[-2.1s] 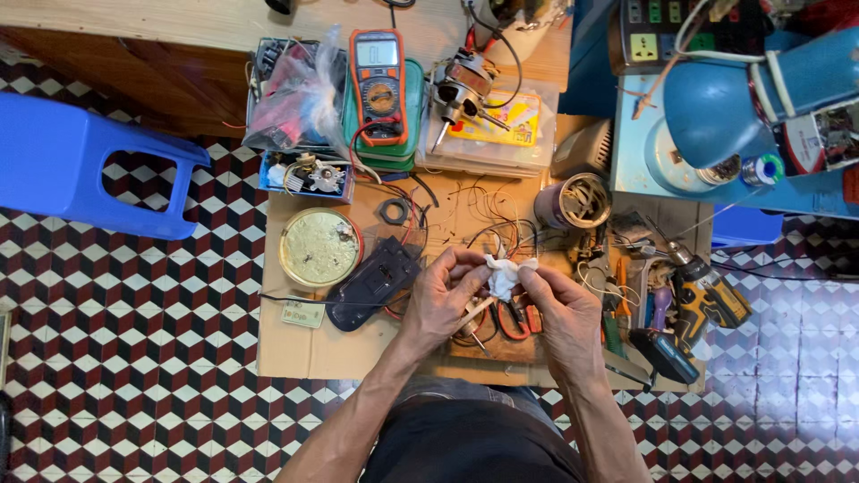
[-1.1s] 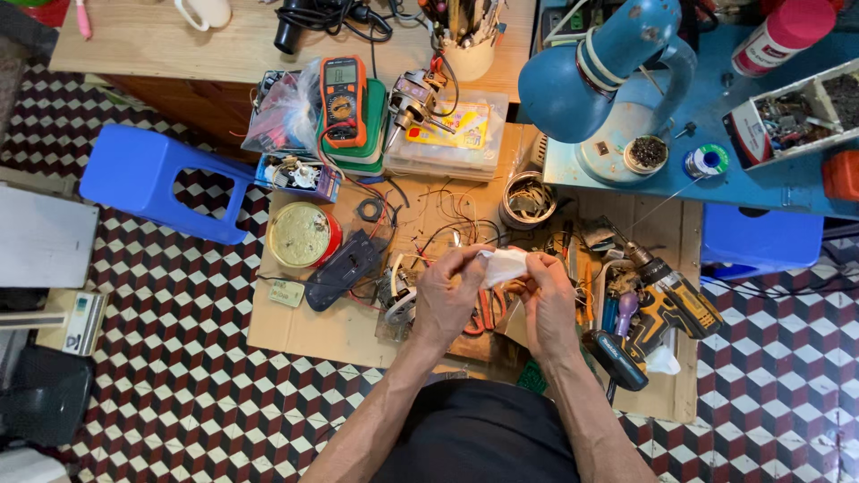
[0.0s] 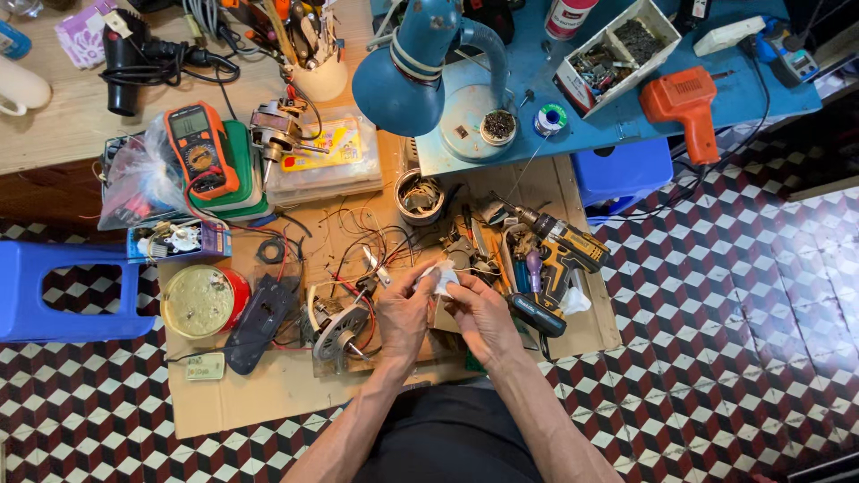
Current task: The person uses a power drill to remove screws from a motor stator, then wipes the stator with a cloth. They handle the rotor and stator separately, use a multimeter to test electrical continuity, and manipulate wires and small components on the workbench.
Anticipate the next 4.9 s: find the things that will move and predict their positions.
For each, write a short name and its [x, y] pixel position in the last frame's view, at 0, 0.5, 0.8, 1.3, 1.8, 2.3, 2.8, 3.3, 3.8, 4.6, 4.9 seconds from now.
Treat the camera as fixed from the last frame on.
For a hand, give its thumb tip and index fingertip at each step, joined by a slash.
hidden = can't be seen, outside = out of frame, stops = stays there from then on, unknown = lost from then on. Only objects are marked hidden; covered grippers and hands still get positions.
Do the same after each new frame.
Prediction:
small white cloth: [444, 276] [449, 294] [466, 276] [441, 302] [409, 375] [316, 362] [335, 334] [338, 324] [343, 329] [346, 334] [346, 336]
yellow and black cordless drill: [561, 250] [561, 250] [561, 250] [561, 250] [580, 251] [625, 306] [529, 367] [424, 355] [396, 327] stops
round vented metal motor cover: [341, 334] [341, 334] [341, 334] [341, 334] [341, 334] [341, 334] [354, 318] [358, 308] stops
fan motor body with shaft and wires: [329, 318] [329, 318] [329, 318] [329, 318] [329, 318] [329, 318] [344, 310] [348, 304] stops
left hand: [435, 275]/[436, 260] [440, 294]/[436, 285] [464, 298]/[467, 270] [435, 293]/[441, 304] [392, 372]/[404, 359] [335, 353]/[305, 342] [353, 343]/[320, 306] [351, 312]/[336, 307] [356, 316]/[336, 301] stops
right hand: [454, 284]/[450, 275] [463, 287]/[453, 278] [492, 276]/[456, 269] [555, 276]/[559, 275] [559, 265]/[568, 261] [599, 325]/[592, 308] [520, 377]/[522, 351] [426, 370]/[428, 361] [406, 349]/[416, 342] [408, 353]/[414, 339] [405, 356]/[413, 352]

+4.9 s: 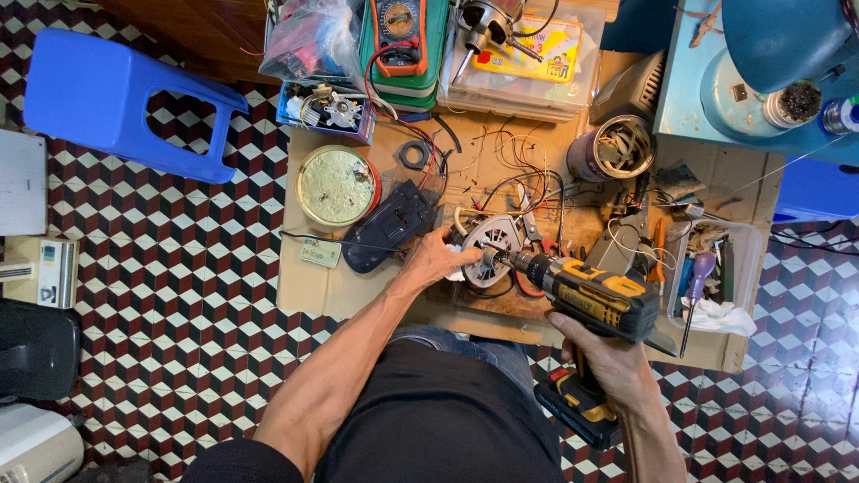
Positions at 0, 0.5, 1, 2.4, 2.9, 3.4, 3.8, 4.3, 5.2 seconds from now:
small white cloth: [455, 266] [454, 266] [456, 270] hidden hidden hidden hidden hidden [352, 225]
yellow and black cordless drill: [597, 303] [595, 298] [595, 299] [595, 300] [583, 303] [596, 346] [588, 342] [586, 340] [598, 329]
left hand: [481, 256]/[446, 229] [480, 255]/[463, 234] [484, 256]/[461, 228] [482, 255]/[486, 244] [474, 250]/[483, 242] [467, 241]/[473, 239] [480, 241]/[475, 235] [482, 241]/[477, 233] [354, 181]/[348, 187]
right hand: [555, 323]/[556, 320] [552, 317]/[560, 326] [563, 324]/[570, 323] [552, 319]/[555, 322] [541, 317]/[543, 318] [549, 354]/[550, 351] [544, 347]/[542, 342] [543, 348]/[540, 341] [560, 339]/[560, 342]

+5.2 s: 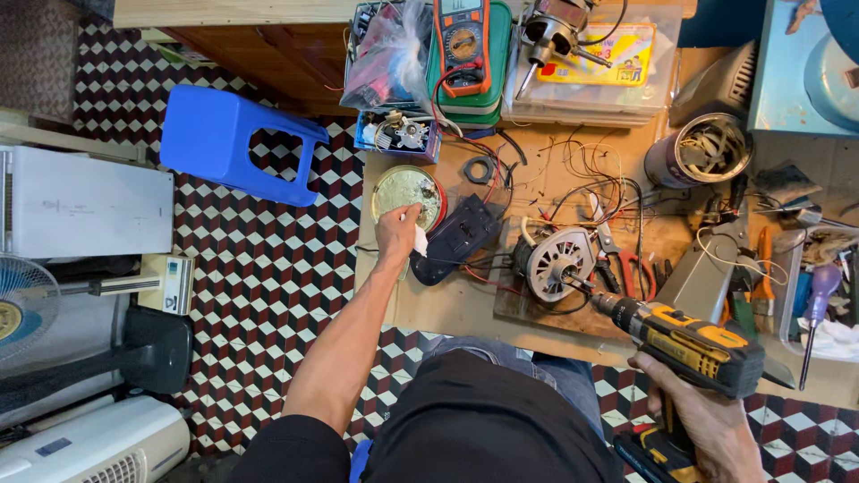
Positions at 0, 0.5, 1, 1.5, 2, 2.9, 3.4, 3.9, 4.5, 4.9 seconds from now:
small white cloth: [419, 240] [518, 286] [510, 302] [504, 297] [520, 296] [546, 295] [549, 290] hidden hidden hidden
yellow and black cordless drill: [687, 350] [680, 351] [680, 356] [676, 354] [669, 350] [685, 337] [699, 313] [743, 308] outside outside
left hand: [421, 198]/[416, 204] [548, 253]/[520, 234] [551, 265]/[519, 250] [540, 258]/[510, 231] [555, 292]/[562, 263] [554, 295]/[544, 281] [562, 278]/[545, 276] stops
right hand: [641, 360]/[642, 363] [628, 365]/[632, 361] [627, 370]/[629, 373] [620, 364]/[619, 366] [616, 359]/[615, 348] [638, 355]/[641, 354] [656, 335]/[663, 338] [695, 336]/[699, 330] outside outside/[833, 290]

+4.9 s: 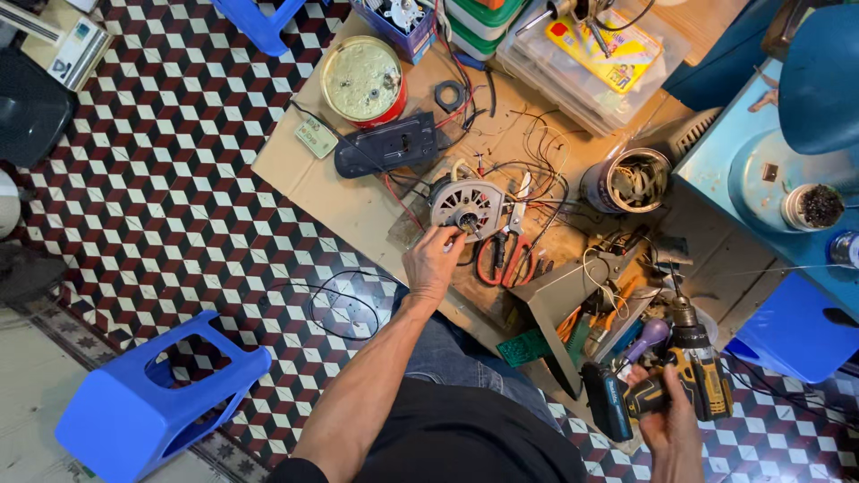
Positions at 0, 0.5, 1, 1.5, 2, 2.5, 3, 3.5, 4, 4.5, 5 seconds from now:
small white cloth: hidden [459, 246] [444, 266] [390, 243] [354, 136] [410, 240] [407, 239] [414, 259] [532, 168] [547, 188] [551, 171]
round vented metal motor cover: [467, 211] [467, 211] [467, 211] [467, 211] [467, 211] [473, 226] [468, 226] [492, 254] [567, 237] [575, 224] [587, 204]
left hand: [464, 237]/[455, 232] [471, 239]/[465, 236] [460, 255]/[453, 249] [414, 230]/[402, 217] [364, 108]/[361, 98] [446, 208]/[445, 200] [441, 215]/[439, 208] [456, 239]/[457, 237] [523, 168]/[535, 160] [558, 207]/[561, 203] [566, 171]/[548, 183]
right hand: [673, 361]/[654, 356] [648, 340]/[659, 333] [480, 241]/[479, 237] [434, 222]/[426, 219] [382, 130]/[392, 127] [500, 274]/[495, 275] [472, 256]/[479, 250] [510, 296]/[508, 287] [587, 287]/[588, 278] [596, 265]/[593, 255] [605, 238]/[601, 231]

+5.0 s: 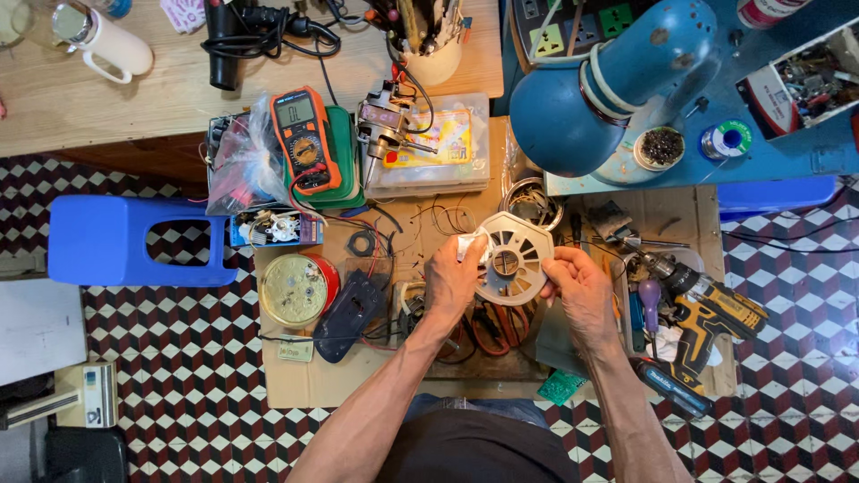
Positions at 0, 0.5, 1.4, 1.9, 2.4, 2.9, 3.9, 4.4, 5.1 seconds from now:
small white cloth: [470, 246] [471, 240] [463, 251] [463, 258] [512, 272] [488, 285] [481, 290] [461, 276] [539, 248]
round vented metal motor cover: [510, 260] [500, 268] [508, 268] [512, 275] [499, 301] [487, 312] [505, 313] [473, 285] [475, 267]
left hand: [480, 241]/[476, 252] [470, 237]/[468, 225] [467, 256]/[481, 250] [446, 256]/[453, 249] [504, 283]/[509, 270] [475, 304]/[483, 287] [485, 290]/[484, 289] [454, 273]/[457, 270] [440, 246]/[459, 246]
right hand: [548, 262]/[543, 253] [535, 274]/[536, 254] [569, 285]/[574, 270] [559, 272]/[540, 262] [538, 270]/[517, 268] [531, 271]/[510, 276] [528, 256]/[507, 265] [473, 300]/[483, 265] [538, 255]/[537, 248]

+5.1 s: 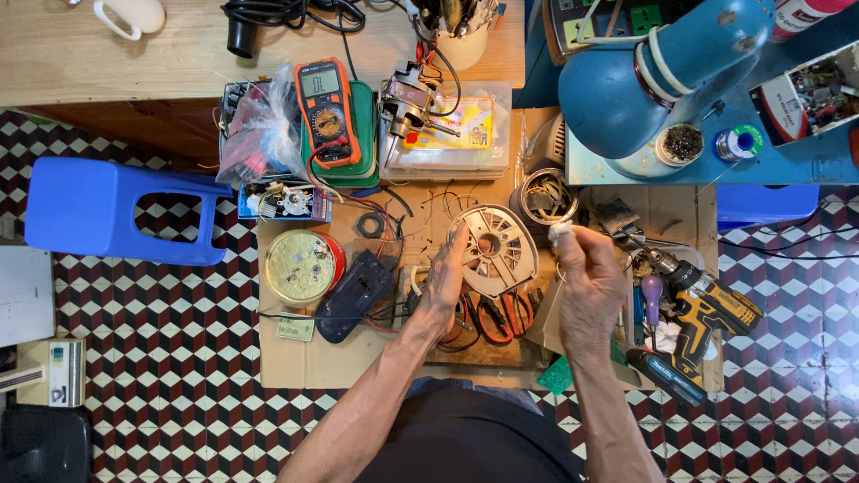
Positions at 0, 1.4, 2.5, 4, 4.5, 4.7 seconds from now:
small white cloth: [560, 233] [532, 263] [504, 258] [486, 244] [469, 241] [472, 239]
round vented metal motor cover: [494, 250] [474, 259] [489, 262] [477, 266] stops
left hand: [457, 229]/[472, 231] [434, 227]/[446, 218] [462, 232]/[489, 253] [448, 238]/[483, 239] [452, 241]/[488, 245] [452, 240]/[493, 251]
right hand: [560, 240]/[557, 233] [538, 263]/[530, 256] [512, 262]/[516, 259] [486, 246]/[493, 239] [470, 251]/[474, 242] [482, 242]/[488, 237]

